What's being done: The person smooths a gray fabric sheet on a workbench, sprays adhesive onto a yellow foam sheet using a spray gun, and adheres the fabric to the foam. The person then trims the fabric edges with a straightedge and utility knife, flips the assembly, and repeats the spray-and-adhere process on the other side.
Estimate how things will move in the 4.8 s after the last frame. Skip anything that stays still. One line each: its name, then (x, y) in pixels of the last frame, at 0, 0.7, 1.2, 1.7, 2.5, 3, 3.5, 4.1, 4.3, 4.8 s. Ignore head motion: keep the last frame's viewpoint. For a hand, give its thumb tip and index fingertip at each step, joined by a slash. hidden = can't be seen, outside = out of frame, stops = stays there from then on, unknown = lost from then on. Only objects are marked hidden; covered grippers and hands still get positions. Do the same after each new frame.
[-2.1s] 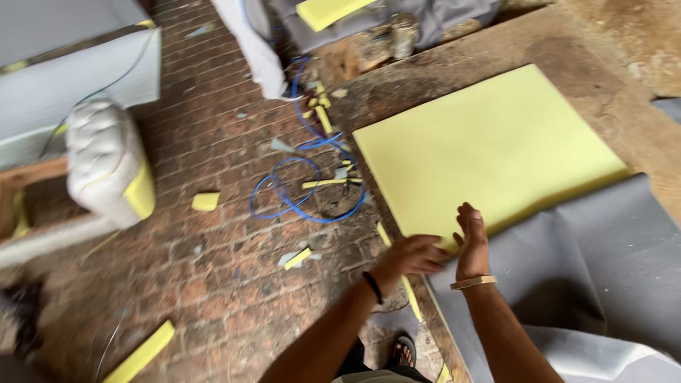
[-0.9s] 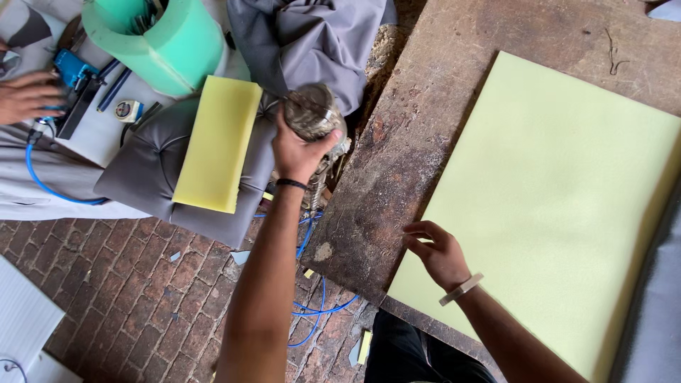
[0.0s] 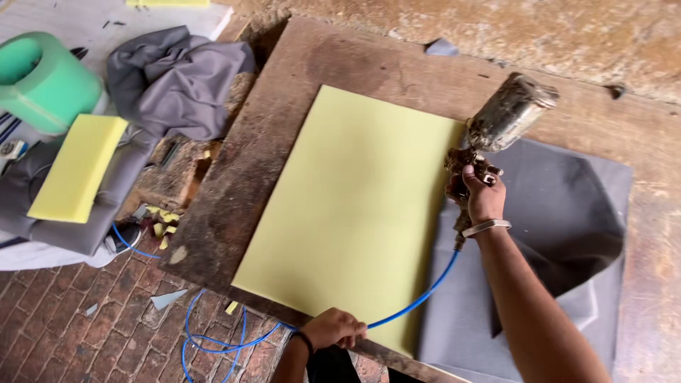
metal spray gun: (487, 136) (438, 97) (300, 205) (422, 284) (455, 222) (508, 174) (374, 239) (292, 187) (231, 154) (195, 158)
blue air hose: (378, 322) (379, 329) outside outside outside (419, 370) outside (255, 341) (219, 297) (231, 317)
left hand: (367, 326)/(364, 338) (354, 343)/(349, 348) outside outside (394, 380)/(380, 373) (396, 363)/(383, 361) (333, 382)/(319, 369) (242, 330)/(240, 316) (196, 289)/(192, 281) (210, 270)/(214, 266)
right hand: (461, 166)/(461, 165) (418, 133)/(422, 133) (319, 243)/(315, 229) (447, 318)/(438, 292) (459, 259)/(457, 233) (491, 214)/(498, 192) (391, 270)/(387, 252) (319, 229)/(323, 221) (242, 188)/(252, 179) (221, 201)/(240, 182)

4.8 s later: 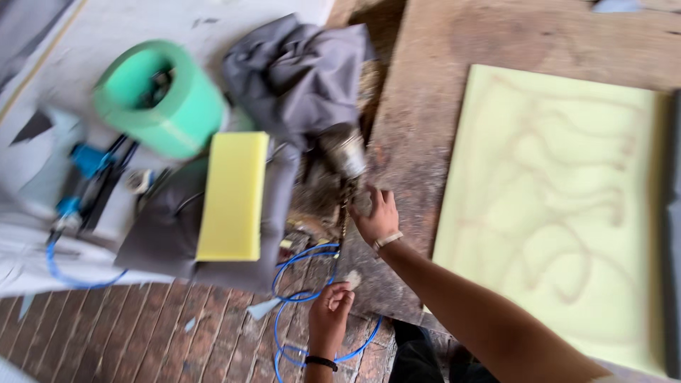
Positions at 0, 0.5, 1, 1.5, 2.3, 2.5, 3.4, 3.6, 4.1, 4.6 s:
gray fabric sheet: (674, 234) (674, 234) (672, 258) (638, 251) (676, 257) (674, 261) outside (673, 268) (565, 253) (567, 238)
left hand: (353, 293)/(349, 285) (542, 291)/(539, 281) outside outside outside outside outside/(671, 380) (456, 351)/(450, 343) (369, 310)/(363, 315) (376, 308)/(365, 313)
right hand: (352, 207)/(372, 184) outside outside outside outside outside outside outside (628, 114)/(591, 121) (562, 92)/(521, 100)

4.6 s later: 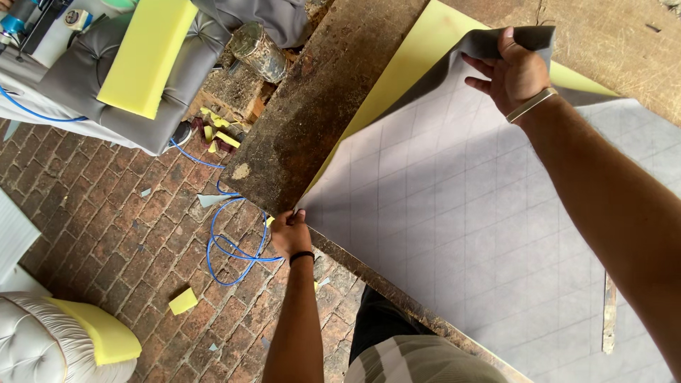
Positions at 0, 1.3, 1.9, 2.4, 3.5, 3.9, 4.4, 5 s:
gray fabric sheet: (490, 202) (521, 163) (519, 182) (512, 207) (512, 207) (512, 207) (512, 207) (510, 216)
long flat metal blade: (610, 303) (610, 303) (610, 303) (610, 303) (610, 303) (598, 264) outside outside
left hand: (300, 213)/(289, 213) (417, 54)/(479, 45) (482, 45)/(487, 9) (512, 57)/(513, 17) (360, 207)/(342, 175) (395, 202)/(389, 168) (553, 335)/(581, 311) outside/(553, 370)
right hand: (507, 27)/(478, 34) (424, 52)/(446, 61) (493, 69)/(523, 48) (609, 111)/(654, 101) (440, 294)/(457, 268) (561, 305)/(602, 307) outside (624, 353)/(648, 358)

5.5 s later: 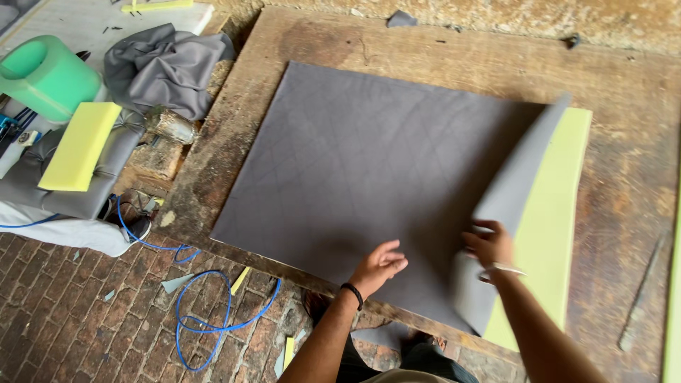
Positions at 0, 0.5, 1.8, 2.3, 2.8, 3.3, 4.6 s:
metal spray gun: (172, 126) (172, 126) (244, 103) (499, 108) (520, 99) outside (534, 220)
blue air hose: (218, 322) (218, 322) (166, 222) (330, 236) (407, 254) (465, 280) (319, 361)
gray fabric sheet: (383, 191) (315, 175) stops
left hand: (405, 262)/(397, 242) (228, 204)/(224, 194) (189, 111)/(155, 79) (310, 248)/(305, 260) (374, 270)/(372, 276) (396, 288)/(394, 293) (299, 334)/(303, 322)
right hand: (467, 233)/(476, 223) (275, 185)/(282, 181) (211, 141)/(230, 121) (450, 135)/(467, 129) (490, 127)/(501, 126) (640, 176)/(651, 182) (481, 258)/(505, 249)

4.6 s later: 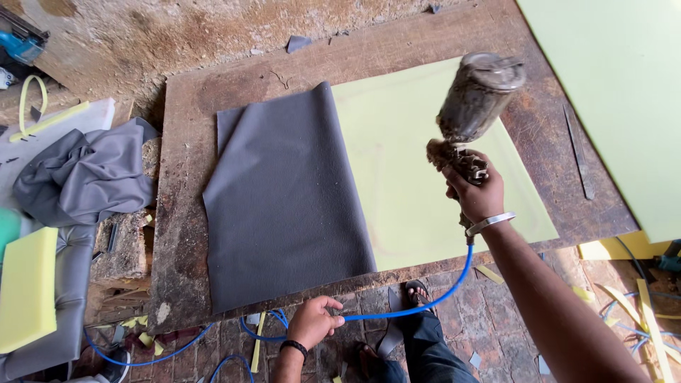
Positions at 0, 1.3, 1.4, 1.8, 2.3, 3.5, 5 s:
metal spray gun: (468, 126) (551, 163) (561, 127) (566, 149) (386, 147) (163, 215) hidden
blue air hose: (372, 316) (447, 308) (441, 294) (455, 293) (340, 304) (207, 353) hidden
gray fabric sheet: (285, 197) (285, 197) (285, 197) (285, 197) (285, 197) (325, 182) (342, 185)
left hand: (341, 320)/(339, 310) (403, 294)/(401, 283) (400, 289)/(397, 278) (407, 286)/(404, 273) (355, 271)/(343, 242) (187, 260)/(174, 250) (475, 221)/(456, 222)
right hand: (449, 167)/(460, 153) (532, 205)/(538, 205) (534, 174)/(541, 169) (546, 192)/(561, 179) (368, 199)/(379, 176) (249, 277)/(254, 269) (565, 218)/(565, 208)

